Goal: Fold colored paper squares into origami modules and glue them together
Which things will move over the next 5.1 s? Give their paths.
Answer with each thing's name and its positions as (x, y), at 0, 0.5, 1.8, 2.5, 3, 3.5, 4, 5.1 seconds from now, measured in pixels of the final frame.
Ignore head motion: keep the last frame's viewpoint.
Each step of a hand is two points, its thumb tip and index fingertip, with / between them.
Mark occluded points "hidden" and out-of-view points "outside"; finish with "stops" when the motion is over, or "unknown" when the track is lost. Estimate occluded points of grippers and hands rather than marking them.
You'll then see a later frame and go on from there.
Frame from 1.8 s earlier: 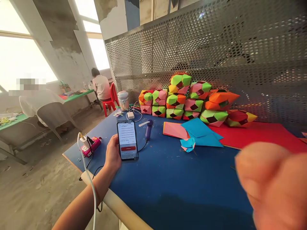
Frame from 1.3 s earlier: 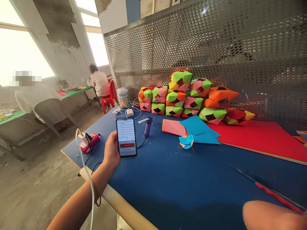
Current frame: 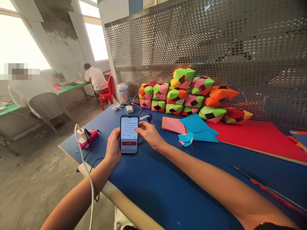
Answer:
right hand: (134, 128)/(135, 128) (136, 123)/(137, 128) (137, 125)/(134, 127) (136, 132)/(133, 131) (134, 137)/(133, 131) (138, 139)/(133, 132) (138, 139)/(133, 132) (138, 136)/(135, 134)

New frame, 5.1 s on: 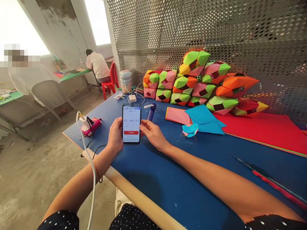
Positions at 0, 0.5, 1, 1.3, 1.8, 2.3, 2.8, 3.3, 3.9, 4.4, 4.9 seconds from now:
black smartphone: (131, 124) (132, 124) (132, 124) (132, 124) (132, 125) (131, 121) (127, 112) (126, 106) (125, 101) stops
stack of blue paper squares: (205, 119) (205, 119) (205, 119) (205, 119) (205, 119) (205, 119) (205, 119) (205, 119) (205, 119) (205, 119) (202, 112)
left hand: (124, 119)/(126, 120) (125, 120)/(127, 120) (124, 120)/(127, 120) (125, 120)/(127, 120) (130, 116)/(133, 119) (139, 126)/(129, 112) (136, 112)/(129, 96) unknown
right hand: (140, 125)/(136, 123) (141, 124)/(137, 123) (137, 129)/(138, 124) (138, 127)/(137, 124) (141, 124)/(139, 125) (137, 120)/(137, 121) (143, 126)/(140, 122) (171, 155)/(163, 148) (210, 142)/(200, 136) (196, 129)/(197, 122) (202, 119)/(203, 113)

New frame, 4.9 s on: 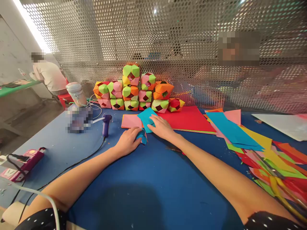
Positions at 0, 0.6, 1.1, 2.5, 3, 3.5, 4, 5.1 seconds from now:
pink paper square: (132, 121) (132, 121) (131, 123) (150, 149) (163, 161) (169, 155) (170, 158) (169, 165)
small blue and pink origami module: (142, 137) (143, 138) (141, 139) (131, 129) stops
stack of blue paper squares: (149, 119) (157, 119) (156, 121) (158, 119) stops
left hand: (141, 139)/(144, 131) (135, 137)/(139, 137) (134, 138)/(136, 140) (144, 143)/(146, 135) (156, 150)/(157, 141) (148, 137)/(146, 140) (148, 142)/(147, 135) (150, 153)/(155, 155)
right hand: (150, 125)/(150, 119) (135, 125)/(134, 123) (131, 128)/(132, 129) (181, 156)/(174, 149) (175, 156)/(172, 156) (180, 152)/(179, 155) (180, 156)/(180, 158) (180, 163)/(174, 159)

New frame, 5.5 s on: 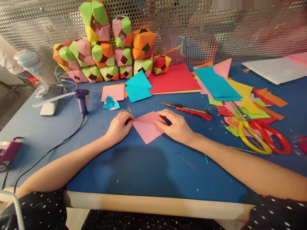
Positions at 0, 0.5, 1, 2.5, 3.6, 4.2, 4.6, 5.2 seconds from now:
pink paper square: (149, 127) (148, 128) (147, 122) (145, 118) (150, 132) (151, 134) (151, 131) (149, 124)
left hand: (129, 122)/(134, 122) (132, 122)/(135, 118) (133, 119)/(132, 109) (134, 117)/(131, 111) (133, 126)/(139, 128) (135, 129)/(148, 127) (136, 129)/(142, 129) (135, 127)/(136, 113)
right hand: (158, 122)/(155, 117) (157, 125)/(152, 121) (156, 121)/(155, 118) (156, 119)/(158, 104) (160, 127)/(151, 128) (159, 130)/(149, 129) (165, 127)/(159, 134) (162, 126)/(163, 132)

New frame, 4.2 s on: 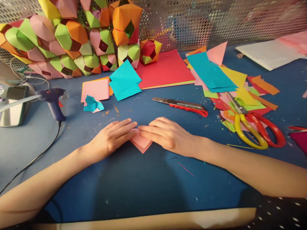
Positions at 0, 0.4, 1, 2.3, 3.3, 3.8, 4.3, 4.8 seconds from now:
pink paper square: (141, 141) (142, 138) (138, 131) (142, 145) stops
left hand: (123, 137)/(138, 134) (124, 138)/(131, 136) (123, 134)/(122, 117) (122, 136)/(133, 127) (120, 139)/(123, 142) stops
right hand: (151, 136)/(140, 135) (157, 133)/(152, 140) (154, 131)/(156, 138) (151, 138)/(148, 142) (150, 151)/(145, 151) (151, 153)/(149, 151) (152, 154)/(150, 154) (154, 157)/(150, 156)

